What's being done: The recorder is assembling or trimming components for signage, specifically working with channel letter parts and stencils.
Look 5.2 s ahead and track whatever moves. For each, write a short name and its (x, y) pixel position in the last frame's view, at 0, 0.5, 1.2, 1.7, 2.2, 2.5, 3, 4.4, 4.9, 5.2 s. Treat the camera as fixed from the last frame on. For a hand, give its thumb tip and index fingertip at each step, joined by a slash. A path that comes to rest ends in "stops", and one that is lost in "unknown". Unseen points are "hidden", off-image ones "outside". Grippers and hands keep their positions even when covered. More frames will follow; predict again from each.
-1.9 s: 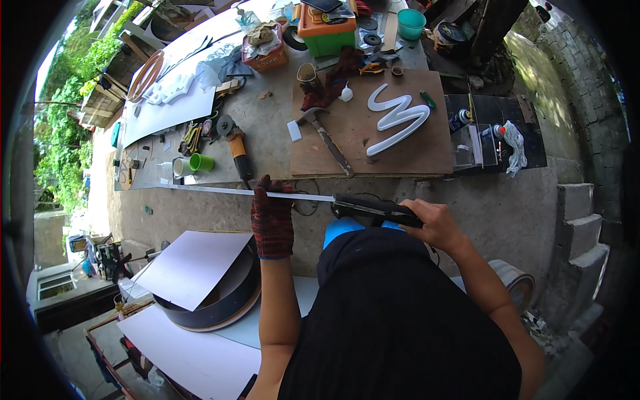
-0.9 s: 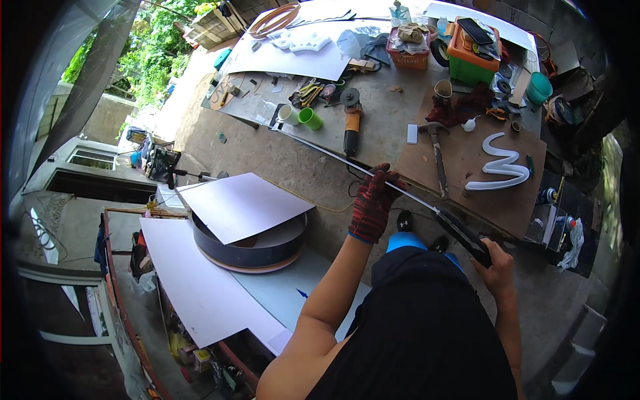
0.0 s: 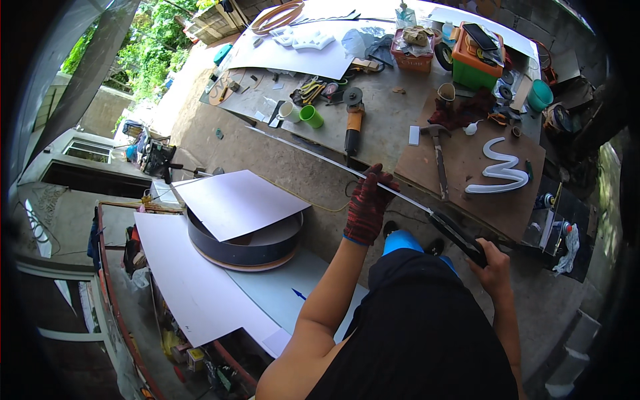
long white plastic strip: (342, 166) (304, 151) (280, 158) (279, 159) (277, 158) (277, 160) (277, 161) (277, 154) stops
black hair straightener: (459, 238) (425, 222) (394, 207) (393, 204) (391, 202) (391, 202) (390, 201) (389, 195) (387, 202) (389, 202)
left hand: (368, 175)/(378, 165) (331, 162)/(347, 151) (301, 161)/(316, 150) (299, 160)/(313, 151) (295, 160)/(311, 150) (296, 161)/(311, 152) (296, 162)/(311, 153) (291, 155)/(308, 147) stops
right hand: (468, 259)/(478, 241) (437, 246)/(446, 229) (404, 231)/(413, 213) (404, 229)/(411, 208) (402, 226)/(408, 207) (401, 224)/(408, 206) (402, 223)/(408, 204) (402, 219)/(408, 201) (400, 224)/(407, 205) (402, 226)/(408, 207)

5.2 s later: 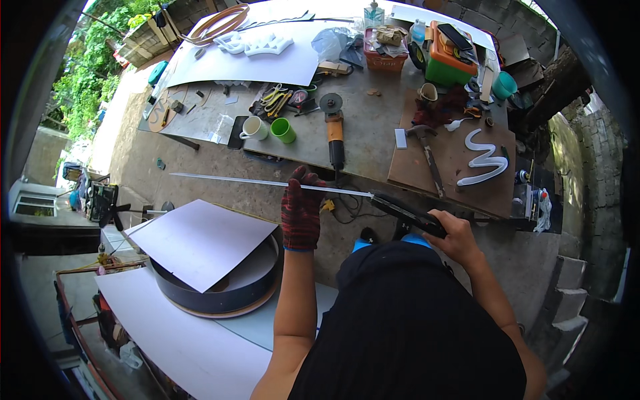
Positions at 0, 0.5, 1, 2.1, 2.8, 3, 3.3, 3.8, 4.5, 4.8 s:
long white plastic strip: (270, 183) (269, 184) (266, 188) (269, 189) (267, 191) (267, 192) (265, 194) stops
left hand: (287, 183)/(301, 169) (293, 184)/(305, 170) (292, 185)/(302, 171) (294, 187)/(304, 173) (292, 190)/(302, 175) (293, 190)/(303, 176) (288, 193)/(299, 178) (286, 194)/(299, 178) stops

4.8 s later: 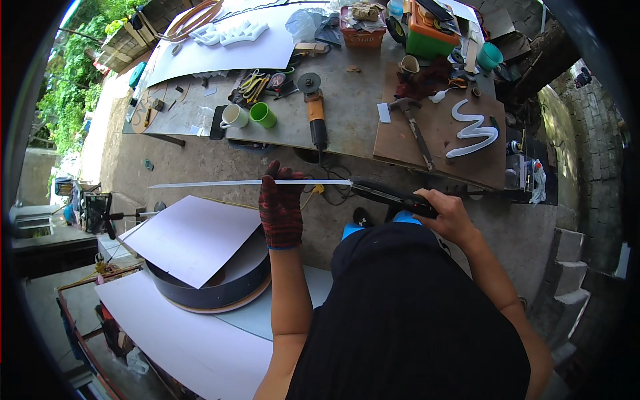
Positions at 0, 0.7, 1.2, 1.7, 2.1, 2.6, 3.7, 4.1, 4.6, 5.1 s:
long white plastic strip: (248, 182) (246, 179) (240, 169) (227, 149) (228, 139) (233, 156) (368, 49) (405, 50) (430, 46) (425, 42)
black hair straightener: (394, 198) (392, 195) (391, 194) (398, 186) (391, 175) (391, 172) (403, 170) (409, 169) (413, 161) (412, 163)
left hand: (262, 180)/(276, 163) (260, 175)/(274, 161) (258, 166)/(270, 152) (265, 144)/(265, 134) (318, 145)/(306, 126) (317, 153)/(302, 131) (377, 105)/(382, 100) (400, 90)/(403, 88) (416, 87)/(418, 81) (420, 90)/(417, 80)
right hand: (416, 217)/(419, 194) (414, 216)/(416, 192) (412, 214)/(414, 188) (421, 213)/(423, 182) (422, 203)/(427, 170) (422, 198)/(430, 177) (432, 192)/(432, 172) (438, 194)/(436, 179) (443, 189)/(439, 174) (440, 188)/(438, 170)

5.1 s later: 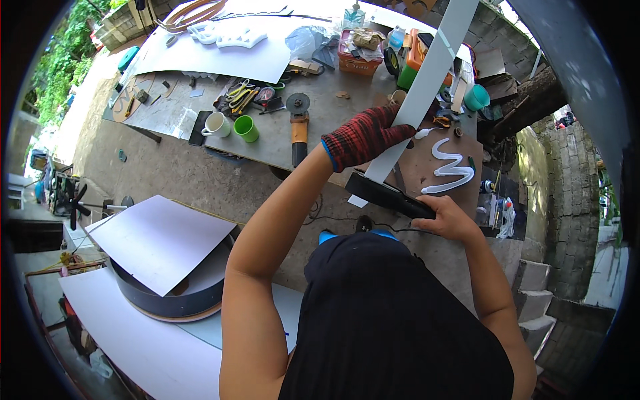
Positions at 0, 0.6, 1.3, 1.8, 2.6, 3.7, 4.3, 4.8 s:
long white plastic strip: (425, 85) (426, 88) (394, 75) (352, 47) (324, 49) (293, 59) (302, 56) (291, 59)
black hair straightener: (391, 198) (389, 199) (379, 210) (374, 211) stops
left hand: (412, 132)/(409, 121) (381, 153)/(378, 129) (361, 179)/(360, 160) (348, 180)/(348, 168) (346, 180)/(346, 174) (340, 173)/(341, 152) (347, 174)/(349, 158) (348, 177)/(350, 168)
right hand: (415, 224)/(415, 207) (408, 226)/(411, 208) (397, 235)/(402, 214) (391, 236)/(398, 217) stops

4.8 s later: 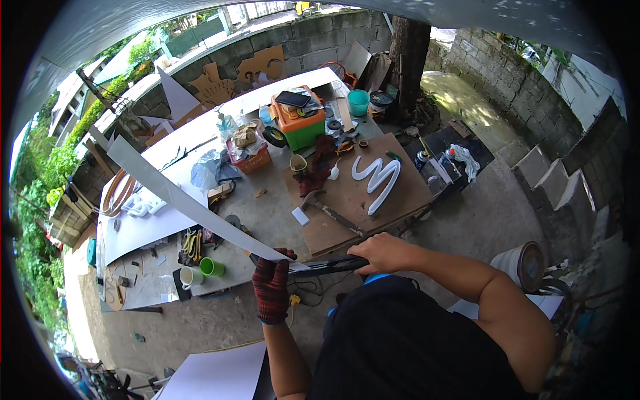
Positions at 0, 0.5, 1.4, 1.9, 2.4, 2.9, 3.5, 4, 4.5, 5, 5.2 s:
long white plastic strip: (192, 210) (197, 215) (214, 194) (186, 210) (184, 214) (189, 211) (192, 205) (189, 200) (206, 198) (216, 197) (247, 173)
left hand: (284, 261)/(283, 252) (273, 260)/(271, 250) (276, 243)/(274, 231) (266, 252)/(266, 242) (260, 251)/(258, 240) (266, 247)/(264, 237) (273, 247)/(272, 239) (281, 248)/(275, 232) (291, 257)/(271, 235) (290, 264)/(262, 249) (291, 272)/(271, 256)
right hand: (359, 273)/(356, 256) (354, 275)/(352, 258) (364, 272)/(363, 255) (360, 271)/(355, 250) stops

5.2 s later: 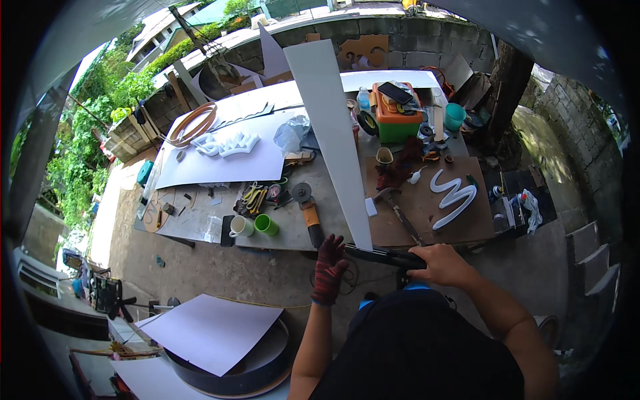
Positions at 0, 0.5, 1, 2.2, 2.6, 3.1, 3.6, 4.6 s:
long white plastic strip: (338, 150) (364, 159) (363, 168) (332, 181) (328, 183) (325, 182) (322, 182) (318, 182)
left hand: (346, 257)/(331, 235) (364, 266)/(360, 245) (366, 269)/(361, 250) (360, 270)/(356, 251) stops

